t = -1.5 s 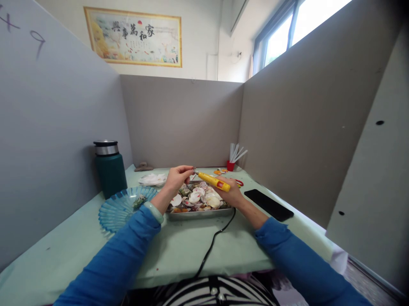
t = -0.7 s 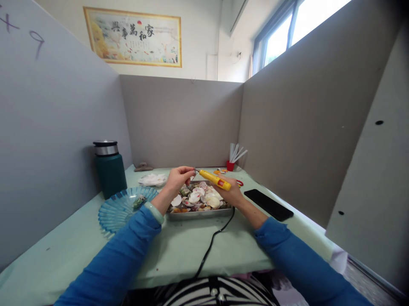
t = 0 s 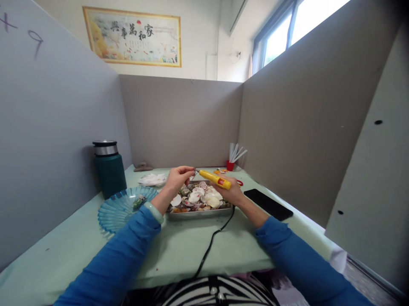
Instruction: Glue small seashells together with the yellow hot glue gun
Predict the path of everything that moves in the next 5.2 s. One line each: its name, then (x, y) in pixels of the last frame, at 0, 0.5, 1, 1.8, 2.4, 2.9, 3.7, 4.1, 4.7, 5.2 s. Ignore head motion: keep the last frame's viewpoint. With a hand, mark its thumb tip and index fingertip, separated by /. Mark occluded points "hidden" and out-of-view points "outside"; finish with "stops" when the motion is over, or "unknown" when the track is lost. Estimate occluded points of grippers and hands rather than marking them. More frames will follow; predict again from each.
yellow hot glue gun: (215, 179) (215, 181) (218, 178) (217, 178) (217, 178) (219, 169) stops
small seashell piece: (194, 171) (194, 172) (195, 172) (194, 171) (194, 172) (194, 173) (204, 177) (205, 177) (205, 178) (201, 175)
left hand: (196, 172)/(195, 171) (196, 173)/(195, 171) (196, 172)/(195, 172) (196, 174)/(196, 173) (195, 174)/(195, 170) (197, 172)/(192, 169) (206, 179)/(203, 177) (205, 179)/(206, 176) (204, 177)/(204, 182) (201, 177)/(200, 178)
right hand: (213, 184)/(214, 185) (212, 187)/(214, 188) (214, 183)/(216, 185) (213, 183)/(213, 183) (214, 183)/(214, 183) (211, 176)/(213, 179) (207, 176)/(209, 178) (210, 176)/(212, 176) stops

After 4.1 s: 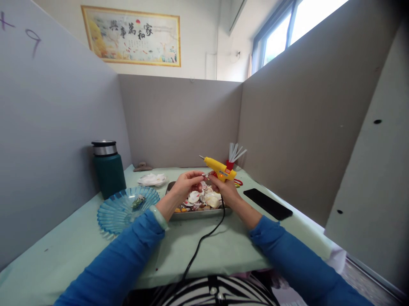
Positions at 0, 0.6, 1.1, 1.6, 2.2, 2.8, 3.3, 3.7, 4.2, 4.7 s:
yellow hot glue gun: (220, 168) (219, 169) (220, 169) (215, 178) (215, 180) stops
small seashell piece: (205, 177) (204, 178) (201, 175) (193, 169) (193, 170) (192, 169) (192, 170) stops
left hand: (205, 179)/(206, 176) (204, 177)/(204, 182) (201, 177)/(200, 178) (192, 172)/(192, 173) (193, 173)/(192, 175) (195, 173)/(191, 172) (195, 173)/(192, 173) (195, 172)/(191, 173) (195, 173)/(191, 173) (197, 175)/(193, 174)
right hand: (210, 176)/(211, 176) (209, 177)/(211, 177) (210, 178)/(210, 177) (209, 184)/(209, 182) (209, 185)/(209, 184) (210, 186)/(210, 185) stops

